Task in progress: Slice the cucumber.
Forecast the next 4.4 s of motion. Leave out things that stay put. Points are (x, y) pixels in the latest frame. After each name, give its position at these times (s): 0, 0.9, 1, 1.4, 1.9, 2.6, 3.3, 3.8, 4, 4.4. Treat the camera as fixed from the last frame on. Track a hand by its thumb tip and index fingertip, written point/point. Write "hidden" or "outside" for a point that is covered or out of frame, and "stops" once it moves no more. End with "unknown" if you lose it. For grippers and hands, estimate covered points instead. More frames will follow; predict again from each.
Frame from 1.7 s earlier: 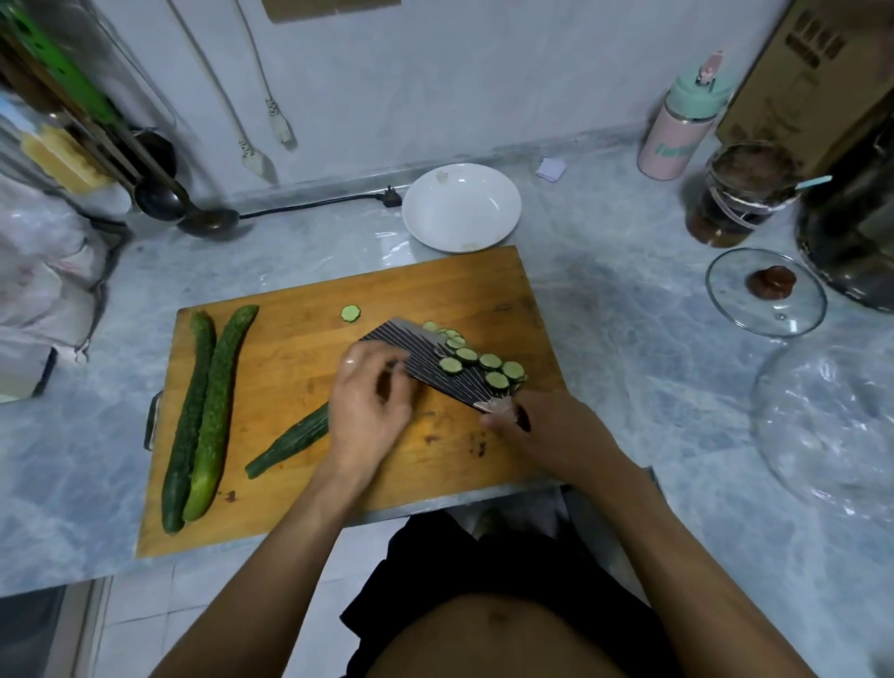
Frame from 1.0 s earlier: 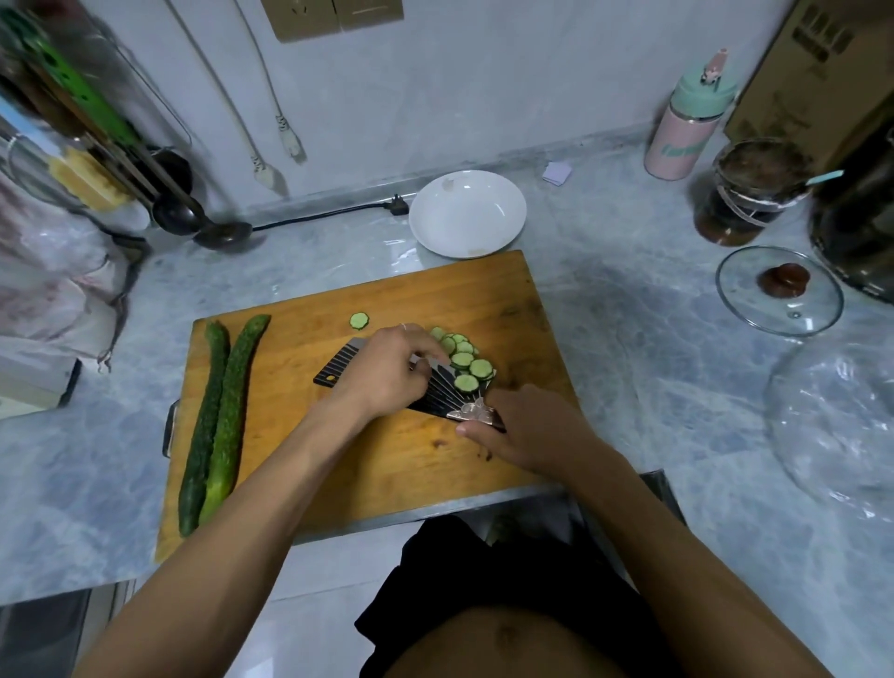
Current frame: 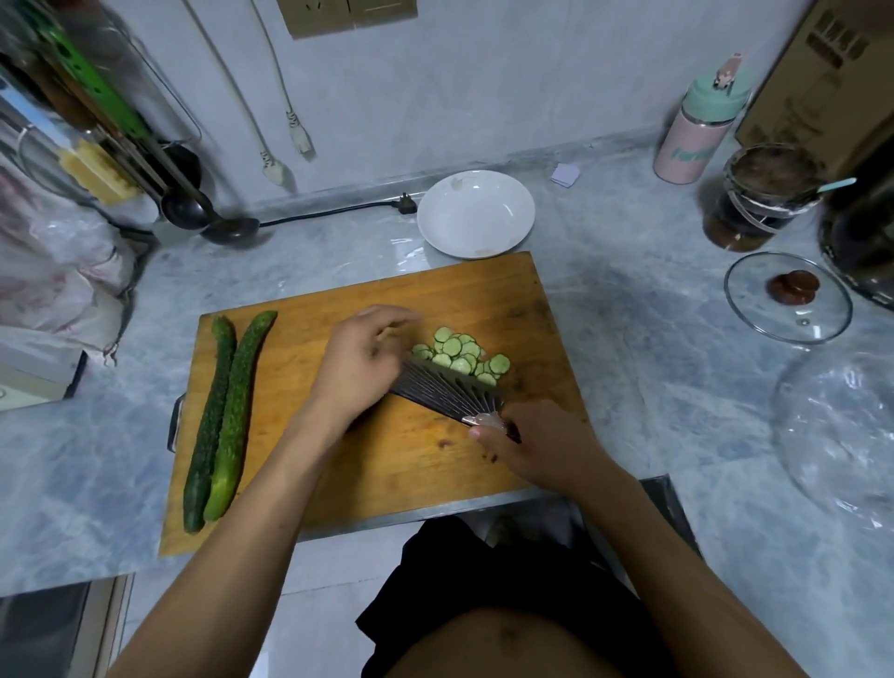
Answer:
kitchen knife with patterned blade: (440, 390) (356, 387) (359, 383) (362, 385) (358, 374) (350, 362) (350, 364) (347, 365) (346, 364) (352, 373)
left hand: (383, 339)/(417, 314) (374, 408)/(377, 394) stops
right hand: (470, 426)/(515, 445) (404, 419)/(447, 460) (407, 418)/(449, 459) (406, 415)/(446, 462) (404, 401)/(442, 449) (393, 381)/(430, 435) (397, 387)/(431, 442) (388, 389)/(420, 443) (390, 388)/(422, 440) (397, 400)/(431, 452)

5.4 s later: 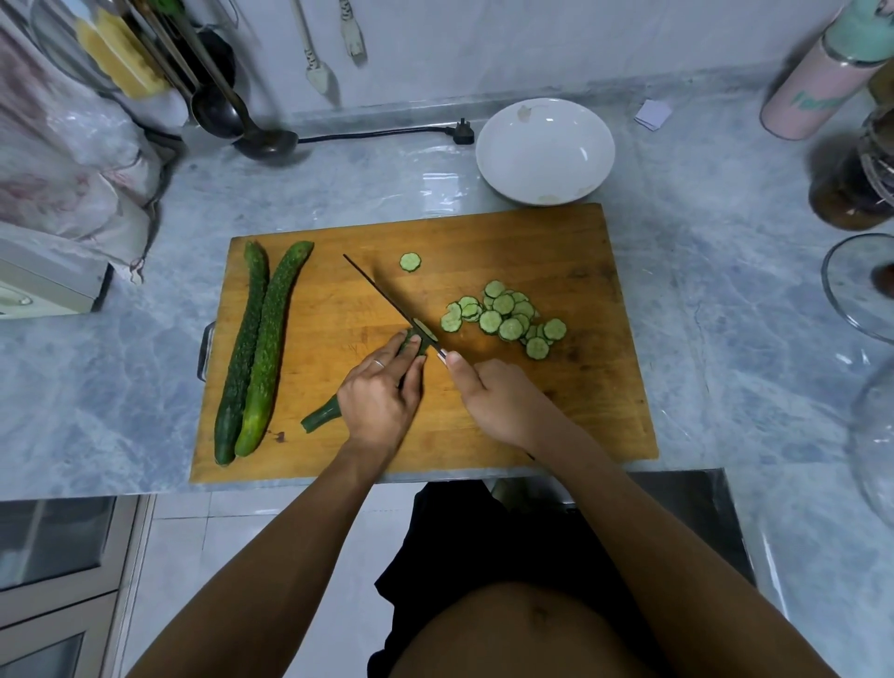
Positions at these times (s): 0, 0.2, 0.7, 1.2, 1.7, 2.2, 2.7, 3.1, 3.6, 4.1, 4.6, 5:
kitchen knife with patterned blade: (402, 315) (408, 317) (403, 332) (399, 322) (403, 321) (405, 321) (403, 320) (410, 311) (398, 332) (404, 325) (404, 324) (432, 330)
partly sliced cucumber: (337, 407) (337, 406) (336, 408) (337, 407) (337, 406) (336, 408) (336, 407) (336, 406) (336, 407) (338, 406) (339, 405) (401, 355)
left hand: (417, 357)/(412, 343) (418, 357)/(413, 343) (416, 357)/(414, 349) (416, 357)/(414, 346) (418, 357)/(412, 346) (418, 357)/(414, 346) (418, 357)/(413, 346) (417, 359)/(412, 342) (413, 360)/(416, 351) (417, 361)/(415, 352) (415, 361)/(414, 352) (388, 322)/(383, 309)
right hand: (447, 350)/(473, 408) (456, 349)/(481, 412) (453, 368)/(489, 426) (442, 352)/(473, 413) (446, 355)/(477, 416) (451, 355)/(481, 424) (443, 348)/(468, 413) (456, 341)/(464, 404) (447, 369)/(480, 428) (450, 360)/(480, 422) (447, 358)/(473, 420) (473, 372)/(507, 408)

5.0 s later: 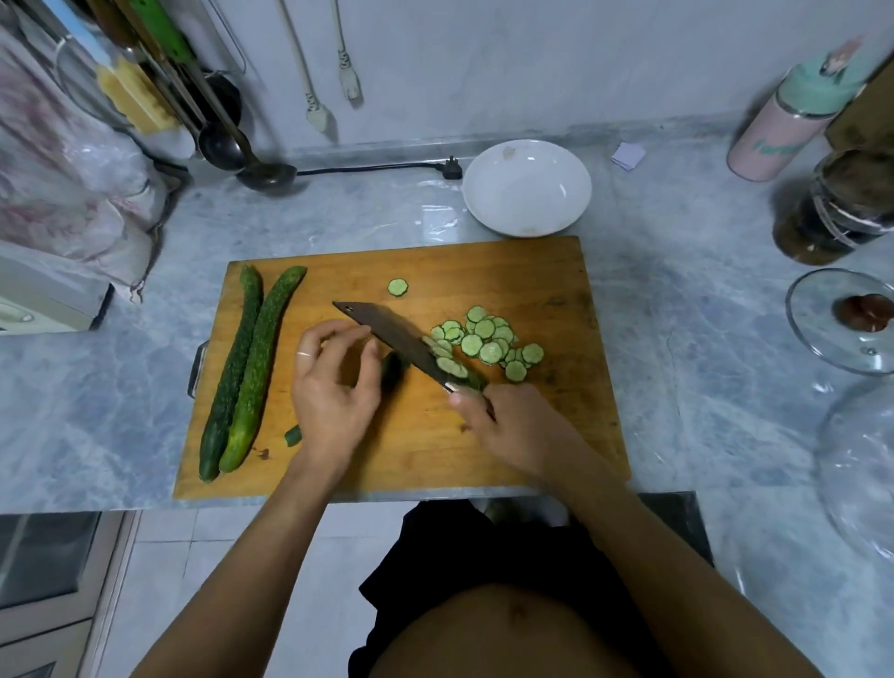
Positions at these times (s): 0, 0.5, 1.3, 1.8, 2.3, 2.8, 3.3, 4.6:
kitchen knife with patterned blade: (412, 351) (445, 388) (427, 388) (423, 345) (385, 364) (374, 353) (372, 347) (365, 342)
partly sliced cucumber: (387, 375) (387, 375) (387, 375) (387, 375) (323, 417) (323, 415) (321, 416) (317, 427)
left hand: (370, 343)/(366, 330) (473, 377)/(468, 354) (456, 356)/(485, 360) (353, 361)/(370, 347) (383, 401)/(397, 376) (385, 395)/(394, 378) (387, 388)/(394, 372) (378, 377)/(379, 372)
right hand: (449, 391)/(483, 427) (467, 417)/(509, 425) (455, 415)/(492, 419) (457, 396)/(487, 450) (423, 406)/(449, 451) (418, 392)/(436, 440) (415, 387)/(442, 441) (410, 355)/(452, 401)

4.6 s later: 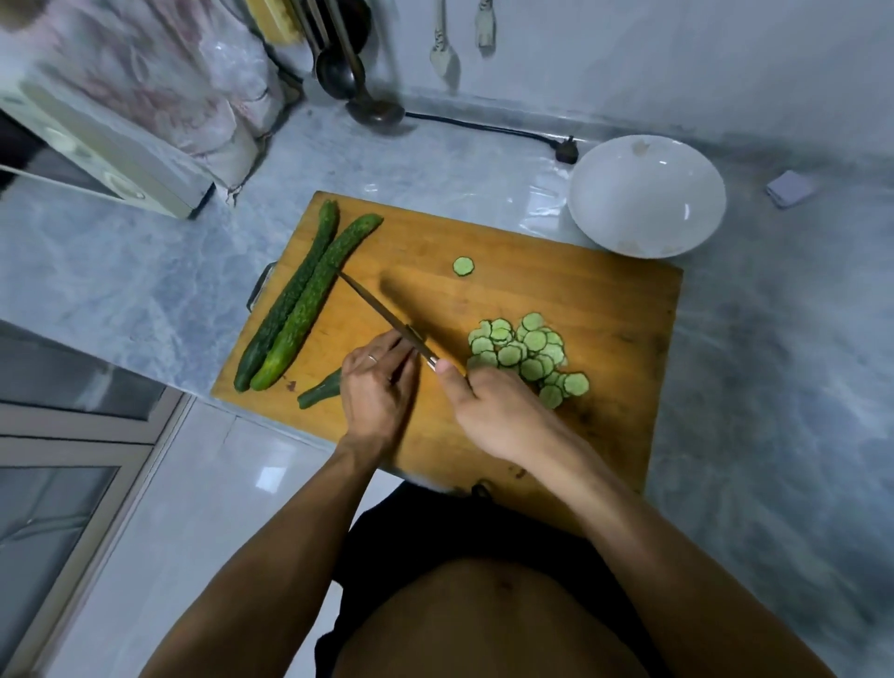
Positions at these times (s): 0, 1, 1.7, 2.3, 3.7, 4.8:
right hand: (437, 354)/(466, 413) (435, 352)/(459, 415) (436, 367)/(461, 430) (439, 355)/(463, 418) (437, 371)/(461, 438) (429, 370)/(450, 433)

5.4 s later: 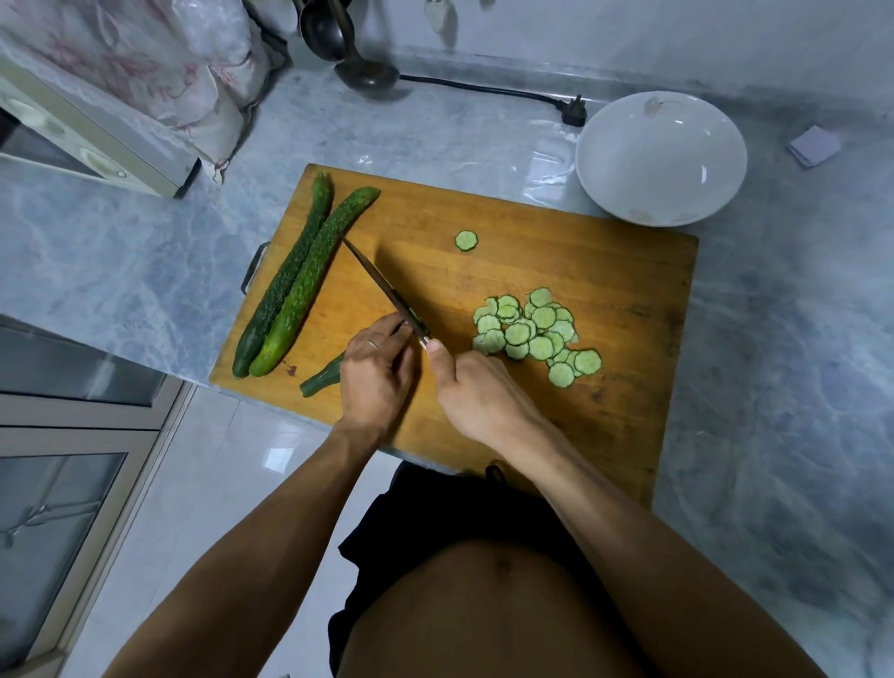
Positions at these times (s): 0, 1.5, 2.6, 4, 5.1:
kitchen knife with patterned blade: (393, 295) (396, 294) (389, 296) (443, 348) (392, 313)
left hand: (408, 341)/(409, 330) (406, 341)/(408, 326) (405, 339)/(407, 332) (447, 313)/(472, 308) (401, 344)/(403, 324)
right hand: (428, 333)/(449, 400) (433, 331)/(456, 396) (427, 333)/(457, 396) (452, 377)/(496, 398) (441, 355)/(464, 416)

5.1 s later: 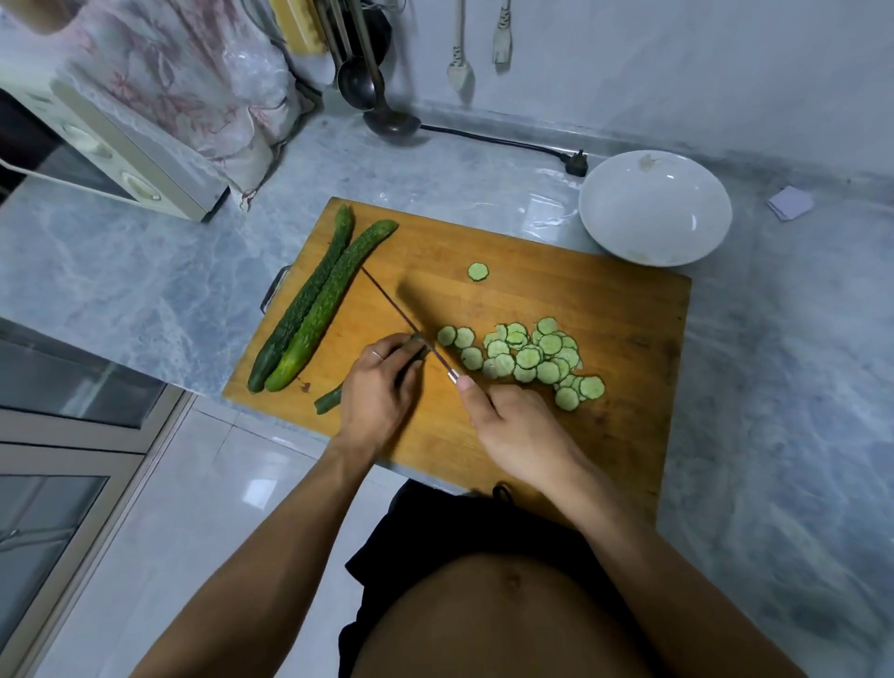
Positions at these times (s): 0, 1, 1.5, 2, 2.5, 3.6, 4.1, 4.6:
left hand: (415, 364)/(418, 345) (419, 360)/(416, 348) (417, 361)/(417, 353) (415, 360)/(417, 354) (418, 359)/(417, 351) (414, 361)/(415, 360) stops
right hand: (461, 370)/(479, 431) (448, 350)/(475, 412) (450, 365)/(472, 429) (446, 366)/(472, 428) (440, 354)/(459, 417) (443, 374)/(464, 434) (437, 360)/(460, 419) (443, 372)/(467, 433)

